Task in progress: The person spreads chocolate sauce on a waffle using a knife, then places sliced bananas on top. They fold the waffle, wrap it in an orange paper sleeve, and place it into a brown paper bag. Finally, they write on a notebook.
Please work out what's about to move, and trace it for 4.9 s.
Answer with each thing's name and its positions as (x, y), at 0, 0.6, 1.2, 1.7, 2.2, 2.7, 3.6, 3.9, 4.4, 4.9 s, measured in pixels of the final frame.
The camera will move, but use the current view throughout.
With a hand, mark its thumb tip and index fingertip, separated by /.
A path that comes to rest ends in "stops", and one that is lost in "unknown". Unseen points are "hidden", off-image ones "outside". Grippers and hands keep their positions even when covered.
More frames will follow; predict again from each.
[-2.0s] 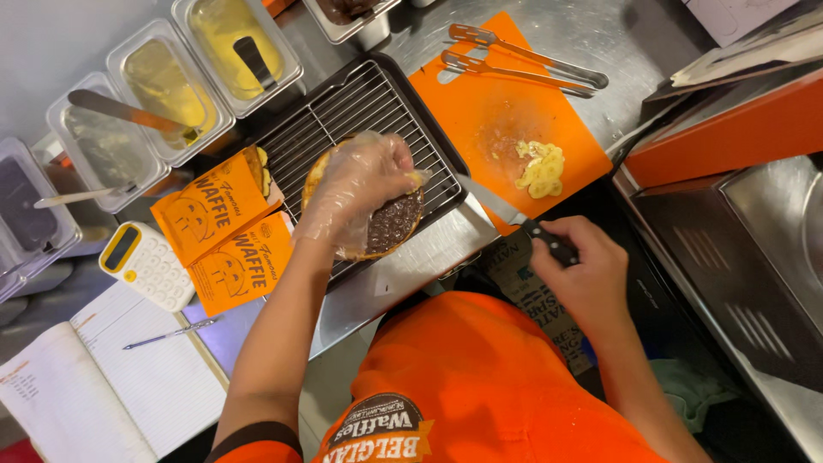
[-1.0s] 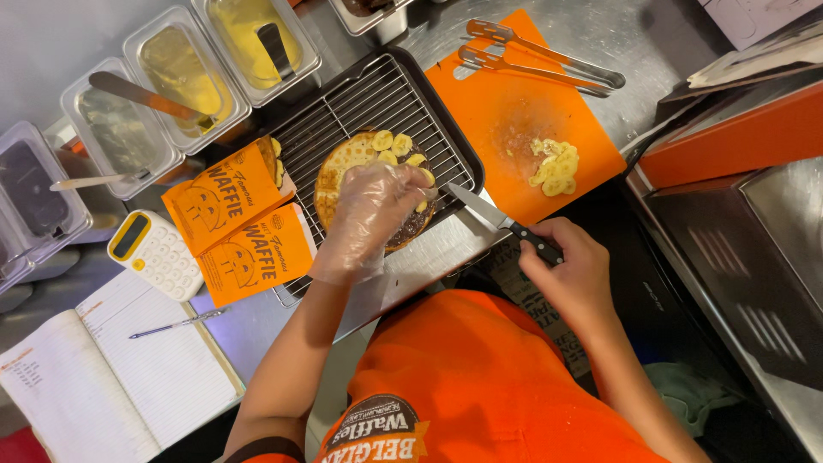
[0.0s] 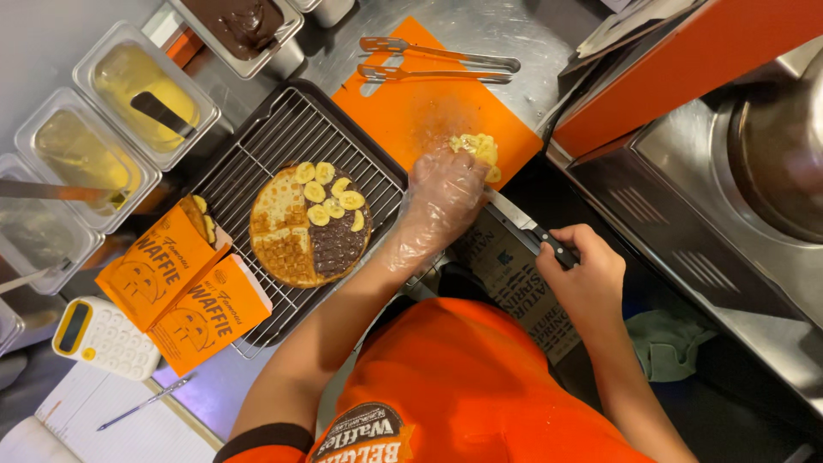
black-handled knife: (529, 225) (526, 210) (473, 226) (527, 223) (526, 212) (456, 230) (390, 247) (378, 254) (408, 247) (546, 226)
left hand: (481, 191)/(481, 171) (388, 164)/(388, 159) (321, 225)/(327, 224) (398, 192)/(404, 185) (461, 170)/(466, 168) (312, 226)/(311, 216) (315, 233)/(301, 221) (310, 232)/(296, 220) (284, 220)/(291, 221) (476, 181)/(493, 168)
right hand: (544, 244)/(555, 234) (545, 236)/(554, 223) (496, 246)/(502, 229) (539, 243)/(549, 233) (544, 235)/(555, 226) (480, 248)/(487, 233) (414, 262)/(420, 249) (403, 266)/(407, 252) (438, 260)/(442, 244) (561, 250)/(573, 242)

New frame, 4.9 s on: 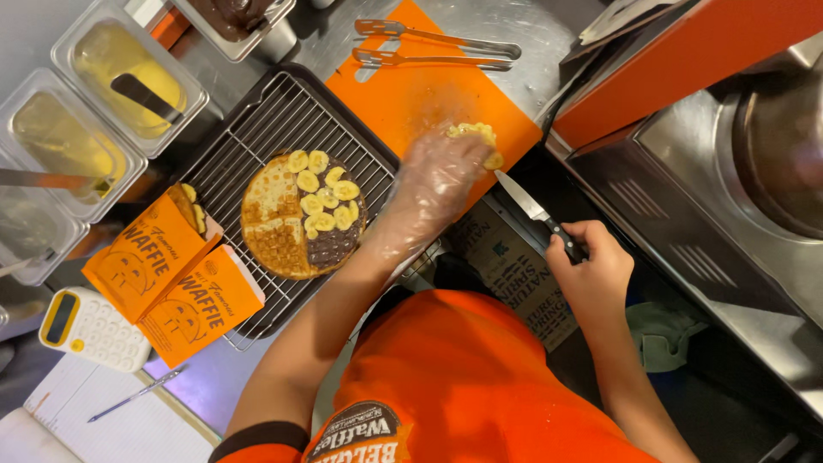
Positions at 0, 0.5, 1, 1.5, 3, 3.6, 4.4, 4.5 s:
black-handled knife: (539, 213) (538, 207) (530, 206) (536, 202) (405, 257) (381, 259) (415, 245) (421, 242)
left hand: (468, 167)/(484, 154) (468, 154)/(470, 159) (464, 166)/(476, 153) (468, 150)/(470, 165) (312, 251)/(305, 256) (296, 247)/(291, 260) (309, 245)/(308, 242) (317, 246)/(315, 245)
right hand: (555, 238)/(566, 229) (555, 230)/(566, 221) (546, 230)/(556, 220) (551, 226)/(563, 218) (432, 270)/(435, 257) (408, 274)/(409, 261) (439, 259)/(443, 242) (445, 256)/(450, 239)

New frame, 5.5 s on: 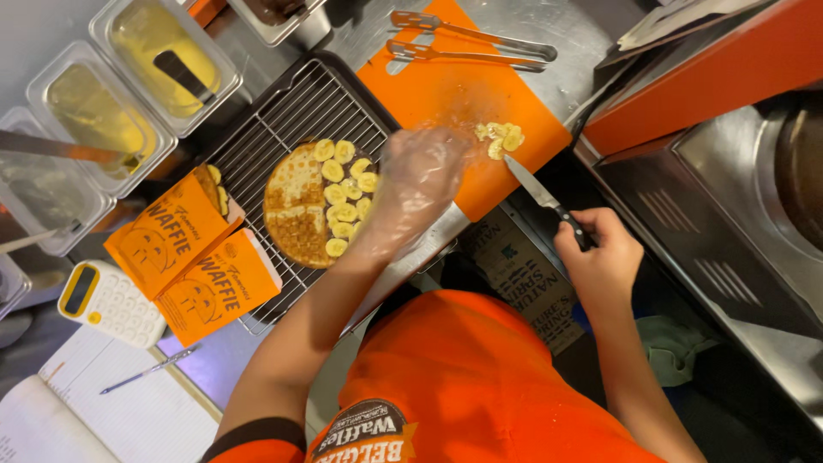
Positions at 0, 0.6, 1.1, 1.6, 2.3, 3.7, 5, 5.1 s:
black-handled knife: (552, 203) (546, 196) (522, 202) (555, 208) (562, 200) (415, 214) (423, 192) (417, 194)
banana slices: (502, 138) (496, 136) (345, 206) stops
left hand: (461, 164)/(467, 145) (476, 152)/(478, 148) (333, 176)/(324, 171) (317, 126)/(317, 136) (498, 145)/(501, 142) (318, 162)/(321, 159) (339, 160)/(337, 160) (327, 164)/(326, 163)
right hand: (565, 225)/(574, 217) (565, 220)/(574, 211) (544, 227)/(551, 215) (569, 230)/(579, 223) (577, 227)/(587, 218) (439, 230)/(447, 216) (445, 209)/(455, 196) (442, 212)/(451, 197)

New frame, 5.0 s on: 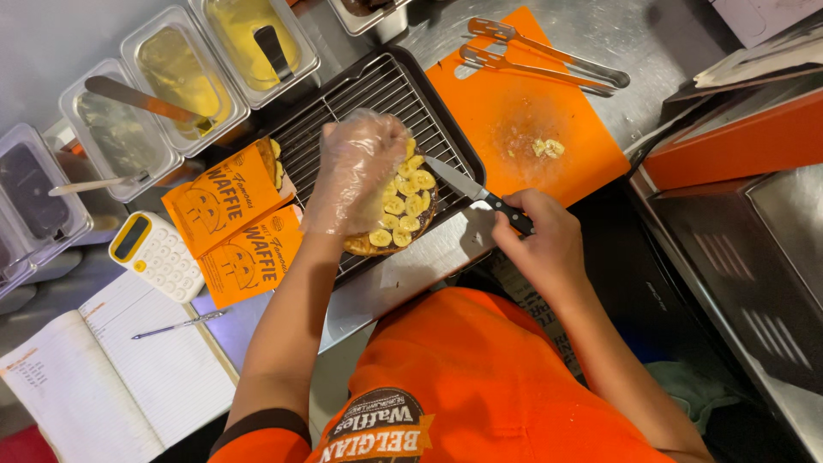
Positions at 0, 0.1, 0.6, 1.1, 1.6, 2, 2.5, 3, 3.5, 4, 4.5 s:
black-handled knife: (480, 194) (474, 195) (443, 197) (433, 203) (468, 216) (505, 215) (607, 224) (590, 202) (577, 206) (523, 210) (469, 231)
left hand: (405, 147)/(402, 147) (393, 149)/(391, 148) (377, 163)/(373, 160) (369, 156)/(370, 160) (422, 146)/(414, 152) (354, 160)/(347, 165) (459, 170)/(462, 162) (503, 133)/(512, 122) (481, 141)/(481, 136) (357, 144)/(360, 131) (383, 225)/(411, 205)
right hand: (498, 215)/(511, 204) (495, 217)/(507, 205) (463, 216)/(473, 205) (453, 220)/(461, 208) (489, 238)/(500, 225) (525, 236)/(537, 225) (613, 250)/(627, 245) (601, 234)/(615, 226) (591, 236)/(603, 226) (544, 236)/(554, 223) (495, 250)/(502, 236)

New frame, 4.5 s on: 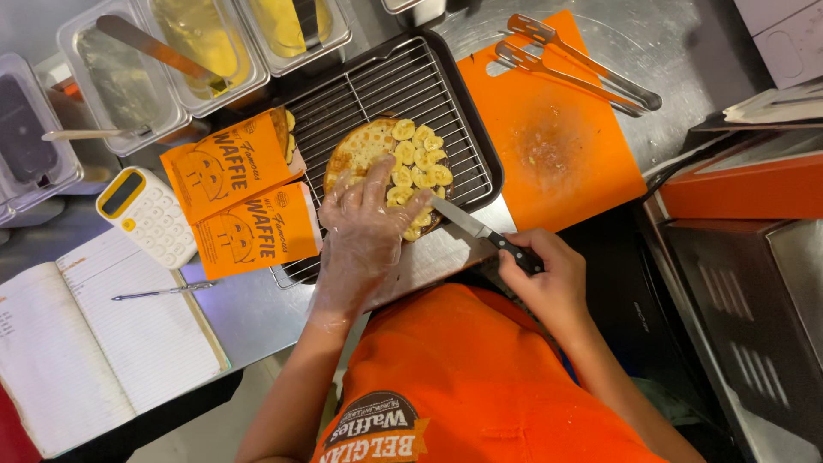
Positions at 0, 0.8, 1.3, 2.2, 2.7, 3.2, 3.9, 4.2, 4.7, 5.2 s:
black-handled knife: (481, 230) (510, 214) (458, 201) (544, 164) (515, 149) (487, 155) stops
round waffle: (387, 180) (393, 186) (408, 185) (426, 177) (432, 165) (402, 172) stops
left hand: (398, 213)/(429, 196) (380, 192)/(325, 165) (418, 184)/(399, 158) (459, 214)/(453, 174) (463, 185)/(447, 137) (349, 209)/(364, 171) (237, 335)/(270, 300) (194, 398)/(262, 328) outside/(289, 400) outside/(319, 417)
right hand: (505, 253)/(513, 240) (531, 240)/(544, 229) (480, 223)/(489, 209) (552, 190)/(564, 181) (530, 173)/(536, 158) (528, 247)/(523, 231) (354, 454)/(366, 417) (378, 418)/(375, 395) (411, 380)/(413, 377) (384, 428)/(390, 429)

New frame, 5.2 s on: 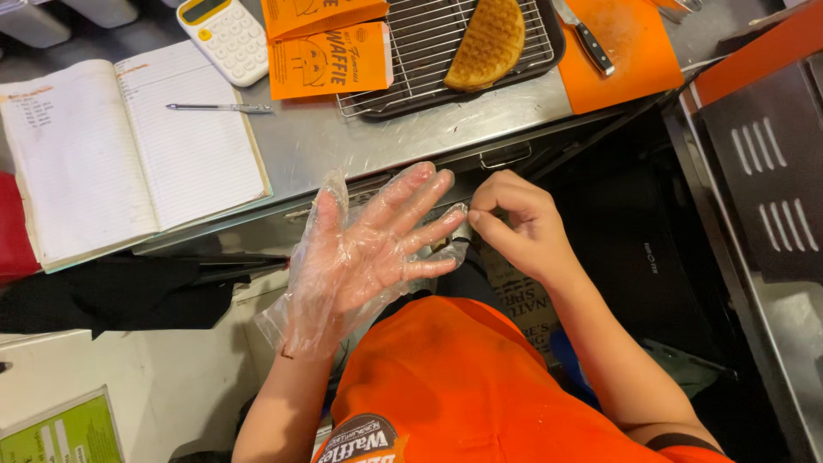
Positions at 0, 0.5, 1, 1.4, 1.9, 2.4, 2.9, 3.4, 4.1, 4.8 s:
left hand: (318, 191)/(427, 173) (334, 184)/(444, 173) (327, 174)/(436, 162) (330, 181)/(442, 172) (347, 196)/(454, 199) (354, 225)/(444, 218) (397, 198)/(458, 204) (391, 172)/(445, 177) (504, 197)/(506, 189) (517, 194)/(512, 177)
right hand: (472, 217)/(478, 219) (499, 200)/(504, 204) (491, 216)/(494, 210) (500, 212)/(500, 209) (475, 218)/(482, 210) (498, 208)/(490, 185) (474, 201)/(480, 194) (558, 182)/(564, 183) (550, 194)/(548, 188) (546, 189)/(541, 161)

